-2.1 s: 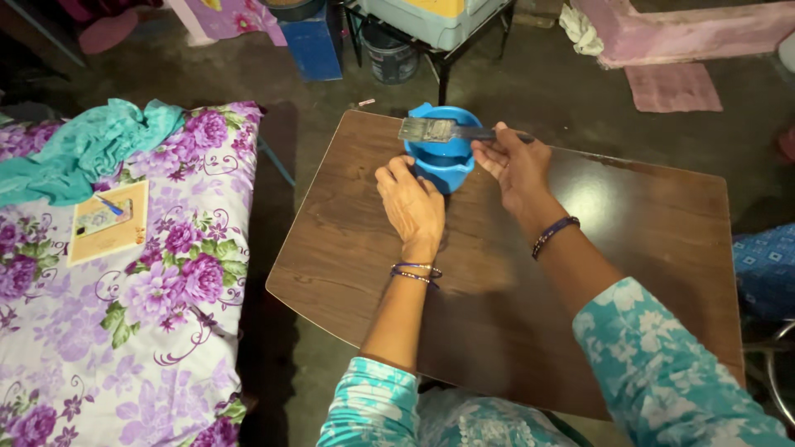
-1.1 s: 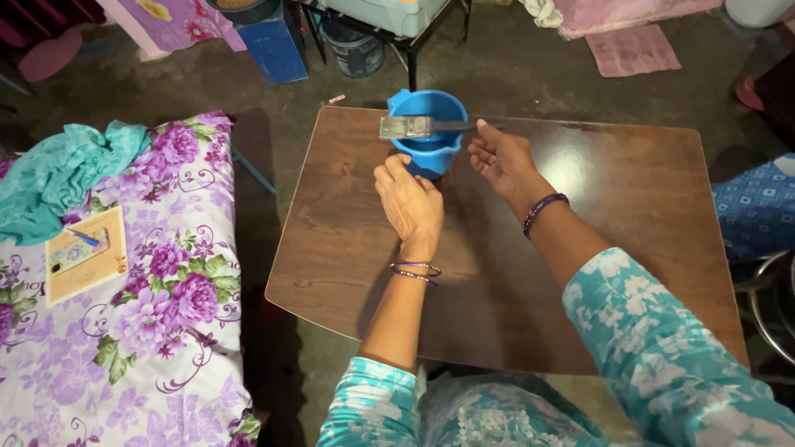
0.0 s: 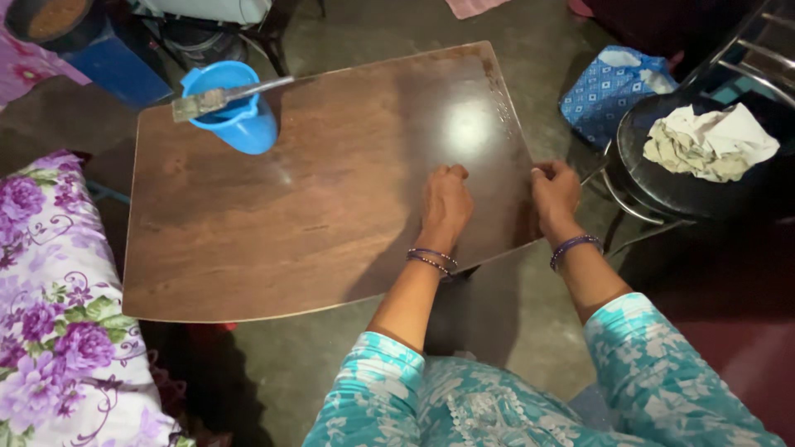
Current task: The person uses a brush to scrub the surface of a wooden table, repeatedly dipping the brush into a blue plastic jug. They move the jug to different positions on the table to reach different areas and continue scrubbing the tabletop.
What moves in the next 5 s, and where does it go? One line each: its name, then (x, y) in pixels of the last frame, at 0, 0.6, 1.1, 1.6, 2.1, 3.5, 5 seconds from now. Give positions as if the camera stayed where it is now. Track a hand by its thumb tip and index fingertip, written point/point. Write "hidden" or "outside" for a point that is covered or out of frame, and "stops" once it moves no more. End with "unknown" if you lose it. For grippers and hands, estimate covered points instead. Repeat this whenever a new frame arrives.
brown wooden table: (333, 184) (342, 178) (348, 169) (361, 144) (366, 134) (318, 160) (319, 167)
left hand: (457, 182)/(466, 173) (529, 239)/(527, 221) (524, 224)/(532, 205) (533, 181)/(538, 159) (531, 174)/(538, 148) (264, 265)/(260, 240) (179, 297)/(182, 299)
right hand: (537, 171)/(538, 167) (556, 182)/(549, 182) (564, 161)/(553, 166) (556, 126)/(546, 130) (551, 117)/(542, 124) (297, 248)/(293, 239) (164, 300)/(164, 296)

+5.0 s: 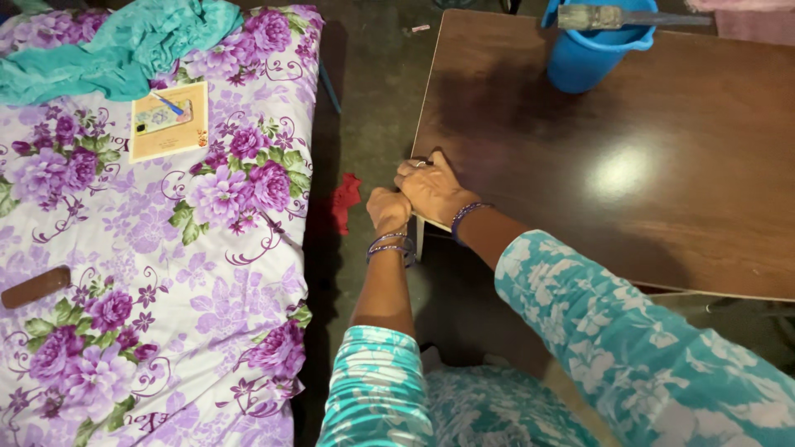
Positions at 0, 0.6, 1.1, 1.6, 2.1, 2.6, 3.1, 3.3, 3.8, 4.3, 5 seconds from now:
brown wooden table: (658, 155) (704, 183) (736, 221) (779, 279) outside outside outside outside outside outside (764, 292)
left hand: (398, 195)/(395, 197) (416, 242)/(412, 249) (441, 297)/(433, 303) (488, 360)/(482, 365) (515, 403)/(515, 404) (558, 446)/(555, 443) outside (586, 446)/(573, 436) outside/(735, 426) outside outside
right hand: (408, 193)/(405, 190) (433, 253)/(426, 246) (462, 309)/(452, 303) (496, 371)/(486, 364) (539, 426)/(526, 416) outside outside outside (771, 403)/(782, 381) outside outside

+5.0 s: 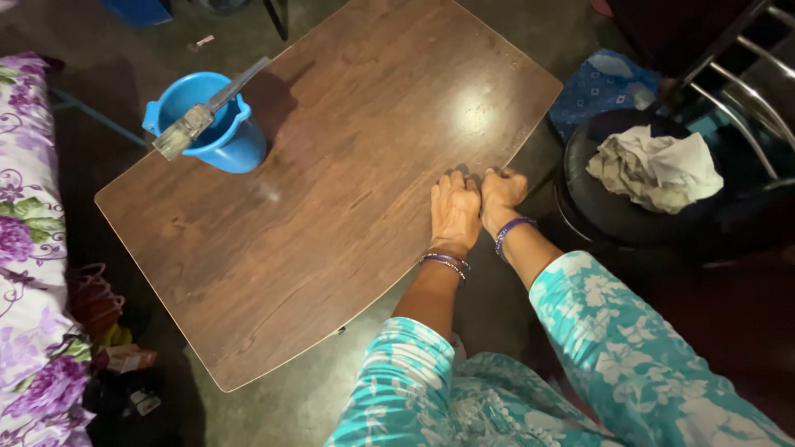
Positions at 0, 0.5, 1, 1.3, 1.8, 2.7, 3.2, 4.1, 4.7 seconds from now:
paintbrush with dark handle: (214, 106) (214, 106) (214, 106) (214, 106) (214, 106) (214, 106) (214, 106) (224, 72) (233, 76)
blue plastic jug: (214, 123) (214, 123) (214, 123) (214, 123) (214, 123) (214, 123) (208, 90) (253, 98) (271, 105)
brown wooden table: (335, 174) (336, 157) (330, 141) (333, 141) (341, 132) (357, 124) stops
left hand: (469, 200)/(470, 183) (470, 165)/(468, 149) (470, 136)/(468, 122) (470, 130)/(468, 120) (426, 138)/(421, 119) (220, 189)/(217, 195) (154, 130)/(143, 119) (147, 55)/(145, 52) (174, 63)/(180, 67)
right hand: (489, 168)/(492, 170) (483, 136)/(484, 141) (480, 105)/(481, 105) (481, 107)/(481, 108) (452, 113)/(482, 89) (274, 154)/(294, 179) (252, 78)/(262, 95) (228, 38)/(245, 63) (232, 42)/(244, 56)

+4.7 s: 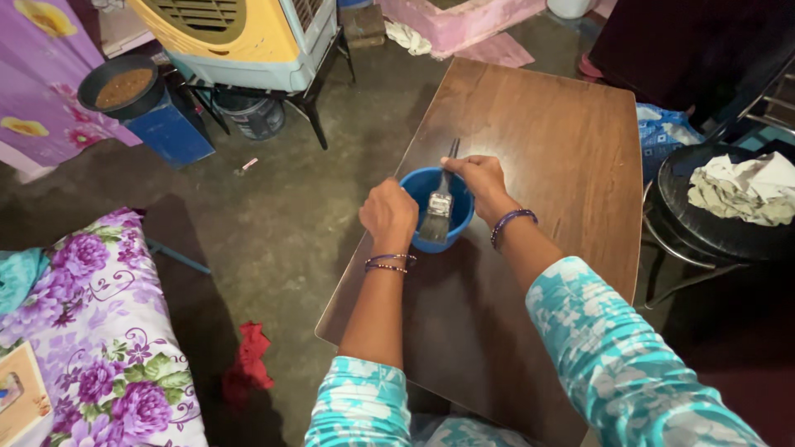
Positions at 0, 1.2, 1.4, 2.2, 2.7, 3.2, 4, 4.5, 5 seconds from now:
paintbrush with dark handle: (443, 190) (571, 287) (590, 314) (648, 405) (619, 431) outside outside outside outside
blue plastic jug: (435, 209) (517, 280) (527, 301) (561, 348) (548, 347) (554, 328) (553, 317) stops
left hand: (399, 191)/(397, 193) (500, 241)/(495, 239) (514, 259)/(510, 256) (569, 302)/(568, 299) (555, 299)/(553, 294) (549, 284)/(545, 278) (518, 373)/(553, 393) (497, 396)/(533, 417) (499, 395)/(533, 419)
right hand: (445, 161)/(450, 171) (625, 274)/(604, 294) (652, 313)/(622, 317) (691, 431)/(673, 420) outside outside outside outside outside

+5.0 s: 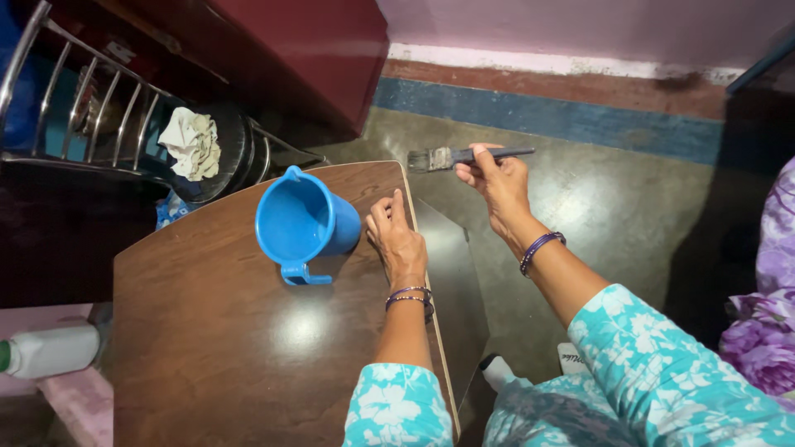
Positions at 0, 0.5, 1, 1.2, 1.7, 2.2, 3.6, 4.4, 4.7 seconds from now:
paintbrush with dark handle: (470, 155) (465, 162) (473, 161) (471, 169) (469, 162) (470, 171) (462, 168) (486, 201) (494, 215)
right hand: (480, 148)/(472, 149) (476, 152)/(469, 154) (481, 154)/(473, 155) (480, 158)/(472, 160) (476, 152)/(470, 154) (476, 159)/(469, 163) (471, 153)/(463, 159) (494, 189)/(487, 192) (502, 205)/(497, 206)

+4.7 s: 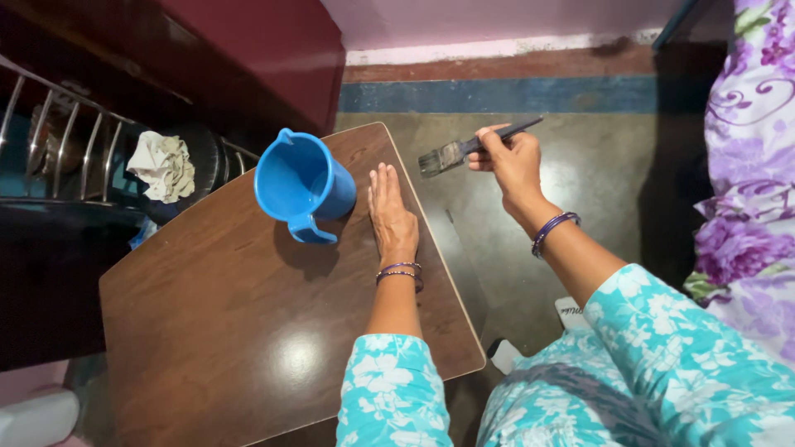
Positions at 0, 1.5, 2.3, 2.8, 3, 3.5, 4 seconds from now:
paintbrush with dark handle: (478, 143) (460, 146) (465, 153) stops
right hand: (485, 131)/(480, 135) (465, 132)/(459, 138) (467, 141)/(460, 147) (474, 133)/(468, 138) (468, 140)/(461, 147) (472, 137)/(466, 143) (470, 136)/(466, 142)

